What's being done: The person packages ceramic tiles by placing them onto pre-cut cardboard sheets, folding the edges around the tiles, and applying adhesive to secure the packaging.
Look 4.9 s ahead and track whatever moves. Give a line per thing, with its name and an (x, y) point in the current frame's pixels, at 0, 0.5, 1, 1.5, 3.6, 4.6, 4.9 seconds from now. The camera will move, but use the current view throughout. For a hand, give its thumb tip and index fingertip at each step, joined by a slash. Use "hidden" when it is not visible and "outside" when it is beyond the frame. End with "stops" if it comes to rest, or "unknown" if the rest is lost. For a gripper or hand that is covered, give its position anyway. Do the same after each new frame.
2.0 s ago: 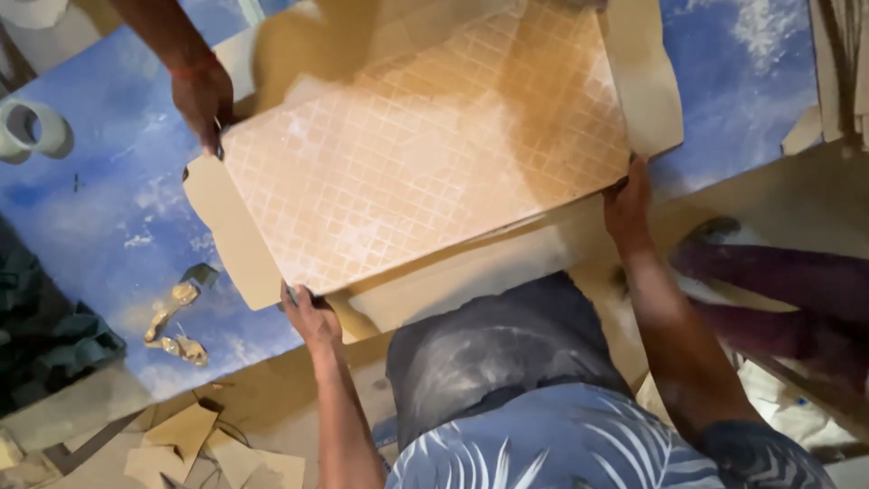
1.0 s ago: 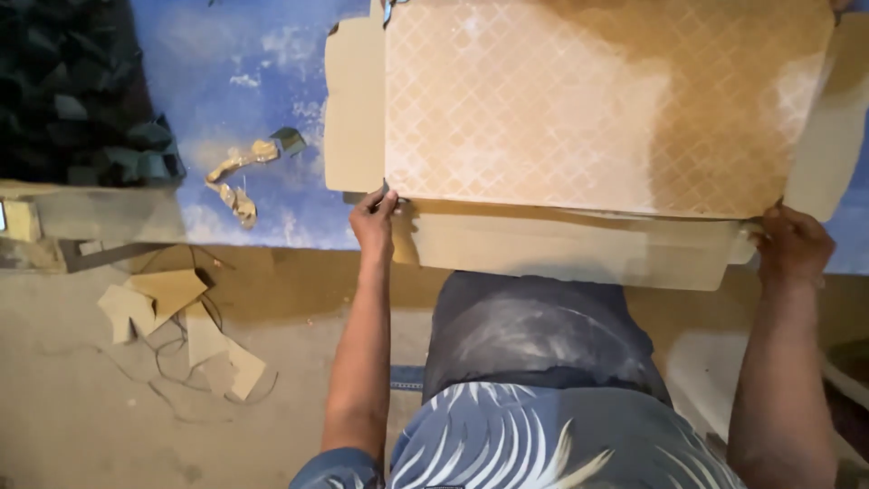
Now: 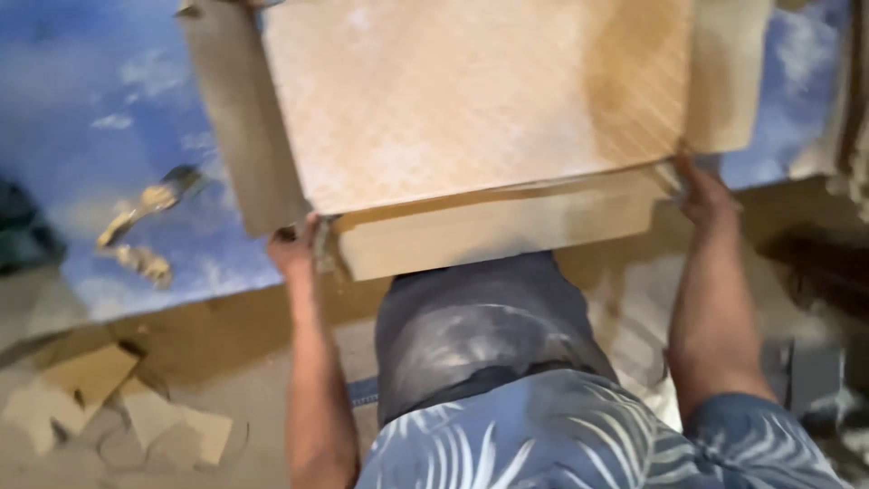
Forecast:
die-cut cardboard sheet: (475, 102) (473, 91) (502, 96) (458, 83) hidden hidden hidden
die-cut cardboard sheet: hidden hidden hidden hidden hidden (483, 86) (483, 127)
left hand: (317, 215)/(299, 213) (304, 208)/(298, 201) (347, 213)/(322, 180) (223, 226)/(255, 178) (470, 148)/(461, 121) (433, 199)/(439, 130) (421, 182)/(427, 158)
right hand: (694, 161)/(725, 156) (653, 163)/(649, 171) (658, 154)/(681, 102) (646, 180)/(632, 146) (828, 48)/outside (457, 181)/(466, 208) (474, 201)/(454, 253)

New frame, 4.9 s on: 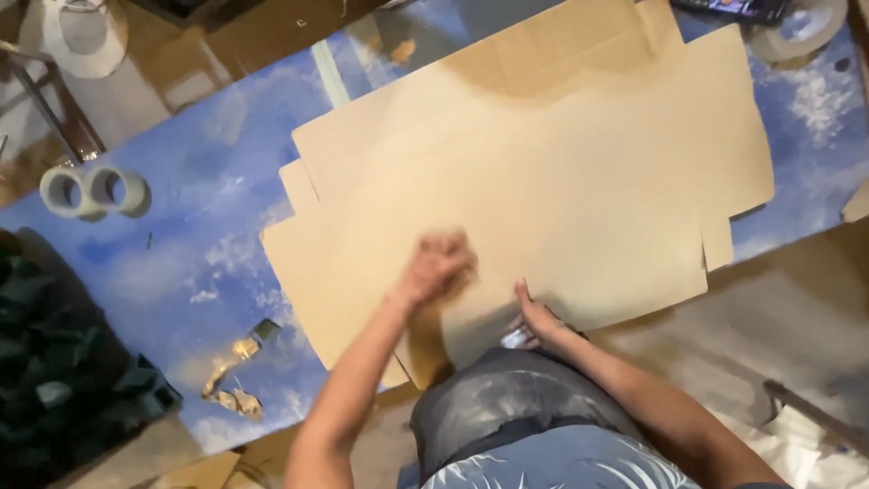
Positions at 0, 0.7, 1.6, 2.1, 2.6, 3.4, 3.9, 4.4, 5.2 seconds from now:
die-cut cardboard sheet: (516, 190) (539, 172) (503, 158) stops
dark green corner protector: (266, 330) (266, 330) (266, 330) (266, 330) (230, 291) (233, 253) stops
dark green corner protector: hidden hidden hidden hidden hidden hidden (188, 331) (391, 327) (540, 237)
left hand: (467, 277)/(470, 254) (431, 219)/(439, 200) (241, 335)/(219, 325) (169, 324)/(150, 308) (179, 334)/(139, 317) (128, 360)/(84, 363) (148, 374)/(103, 373) (370, 300)/(397, 294) (523, 209)/(555, 216)
right hand: (522, 280)/(509, 329) (532, 270)/(522, 312) (359, 378)/(369, 365) (284, 343)/(294, 320) (269, 287)/(273, 276) (176, 323)/(190, 295) (190, 325)/(188, 317) (390, 337)/(389, 309) (577, 244)/(594, 235)

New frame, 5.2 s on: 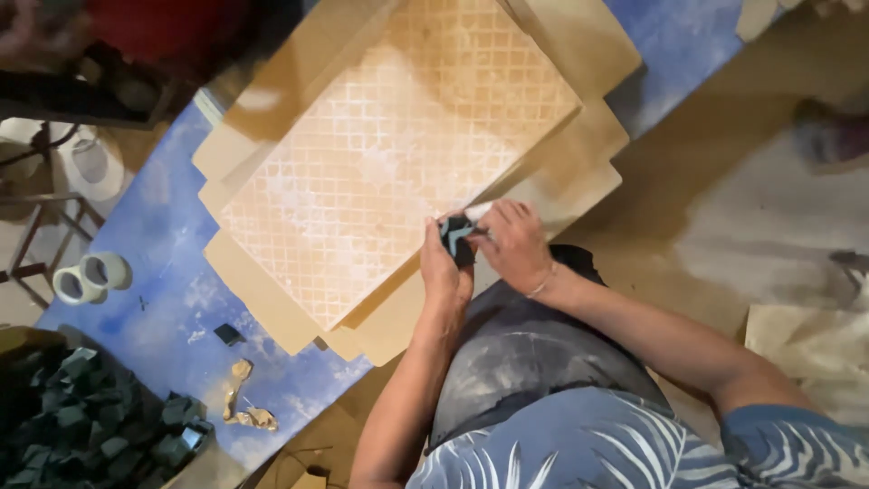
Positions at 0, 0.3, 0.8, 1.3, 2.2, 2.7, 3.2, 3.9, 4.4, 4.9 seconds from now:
die-cut cardboard sheet: (414, 163) (414, 163) (414, 163) (414, 163) (414, 163) (421, 155) (416, 159) (394, 154) (377, 118) (389, 142)
dark green corner protector: (452, 238) (334, 299) (328, 330) (335, 329) (328, 325) (340, 302) hidden hidden hidden hidden
dark green corner protector: (468, 231) (560, 122) (578, 102) (582, 103) (589, 105) hidden hidden hidden hidden hidden
left hand: (426, 219)/(458, 213) (326, 305)/(333, 289) (307, 333)/(308, 328) (305, 322)/(314, 314) (320, 325)/(322, 320) (335, 305)/(315, 314) (341, 312)/(331, 280) (292, 346)/(317, 307) (382, 229)/(361, 267) (381, 223)/(363, 271)
right hand: (470, 237)/(482, 224) (572, 122)/(565, 108) (572, 104)/(572, 95) (573, 94)/(569, 101) (583, 110)/(587, 99) (612, 95)/(618, 78) (590, 120)/(570, 69) (606, 127)/(584, 106) (567, 128)/(568, 111) outside

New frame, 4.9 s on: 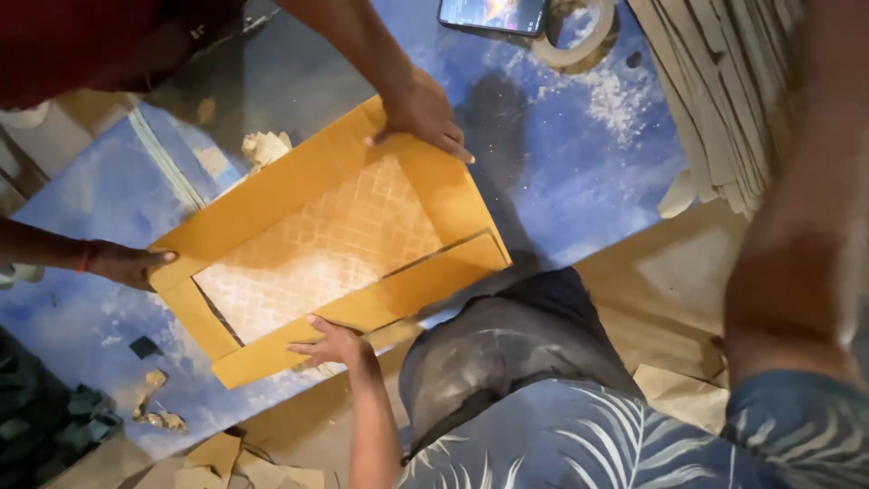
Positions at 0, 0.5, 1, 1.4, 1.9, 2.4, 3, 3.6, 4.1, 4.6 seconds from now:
die-cut cardboard sheet: (326, 244) (324, 243) (217, 172) hidden hidden hidden hidden hidden hidden hidden
die-cut cardboard sheet: hidden hidden hidden (358, 260) (361, 241) (376, 250) (374, 249) (340, 236) stops
dark green corner protector: (144, 346) (144, 346) (144, 346) (144, 346) (144, 346) (144, 346) (144, 346) (144, 346) (206, 357) (169, 421)
dark green corner protector: hidden hidden hidden hidden hidden hidden hidden (115, 379) (121, 377) (211, 440)
left hand: (306, 316)/(284, 349) (317, 303)/(289, 334) (318, 299)/(298, 286) (354, 440)/(352, 432) (351, 333)/(332, 297) (266, 246)/(232, 213) (329, 313)/(304, 268) (226, 383)/(216, 367) (152, 378)/(145, 373) (219, 419)/(230, 404)

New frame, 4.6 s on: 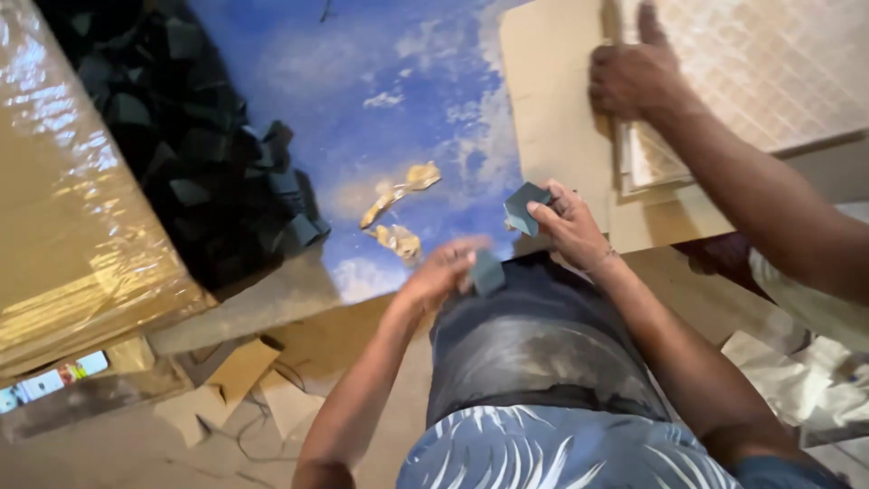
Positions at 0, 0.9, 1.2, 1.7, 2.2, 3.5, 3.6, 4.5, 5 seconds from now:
die-cut cardboard sheet: (706, 115) (706, 115) (706, 115) (706, 115) (706, 115) (706, 115) (706, 115) (731, 86) (749, 88)
stack of ceramic tiles: (754, 82) (754, 82) (754, 82) (794, 99) outside (741, 70) (742, 65) (758, 63) (758, 63)
dark green corner protector: (527, 206) (668, 281) (707, 277) outside outside hidden hidden hidden hidden
dark green corner protector: (486, 273) (559, 256) (523, 169) (524, 208) (527, 207) (511, 200) (499, 193) (537, 195) hidden
left hand: (477, 256)/(488, 243) (529, 253)/(528, 246) (511, 158)/(500, 152) (505, 194)/(504, 195) (501, 193)/(505, 192) (500, 195)/(491, 190) (492, 190)/(477, 188) (533, 189)/(509, 185) (534, 204)/(535, 161)
right hand: (530, 209)/(526, 201) (636, 265)/(633, 242) (662, 261)/(657, 238) outside outside/(854, 151) (856, 153)/(858, 140) (849, 163)/(861, 147) outside (857, 151)/outside

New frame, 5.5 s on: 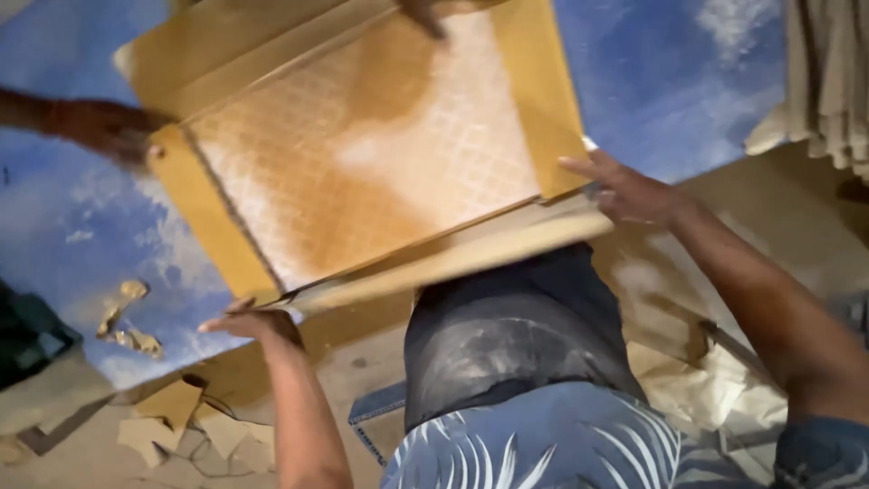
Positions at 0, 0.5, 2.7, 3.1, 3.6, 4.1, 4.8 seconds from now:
die-cut cardboard sheet: (373, 149) (407, 154) outside hidden hidden hidden hidden
die-cut cardboard sheet: hidden hidden (496, 157) (499, 151) (494, 192) (510, 195) (516, 156)
left hand: (207, 315)/(235, 277) (380, 238)/(339, 272) (473, 262)/(461, 204) (472, 283)/(464, 234) (434, 260)/(425, 218) (395, 118)/(387, 109) (455, 135)/(462, 115)
right hand: (593, 203)/(561, 157) (578, 170)/(576, 156) (527, 256)/(505, 249) (516, 306)/(506, 279) (500, 273)/(494, 303) (500, 289)/(501, 309) (512, 217)/(502, 248)

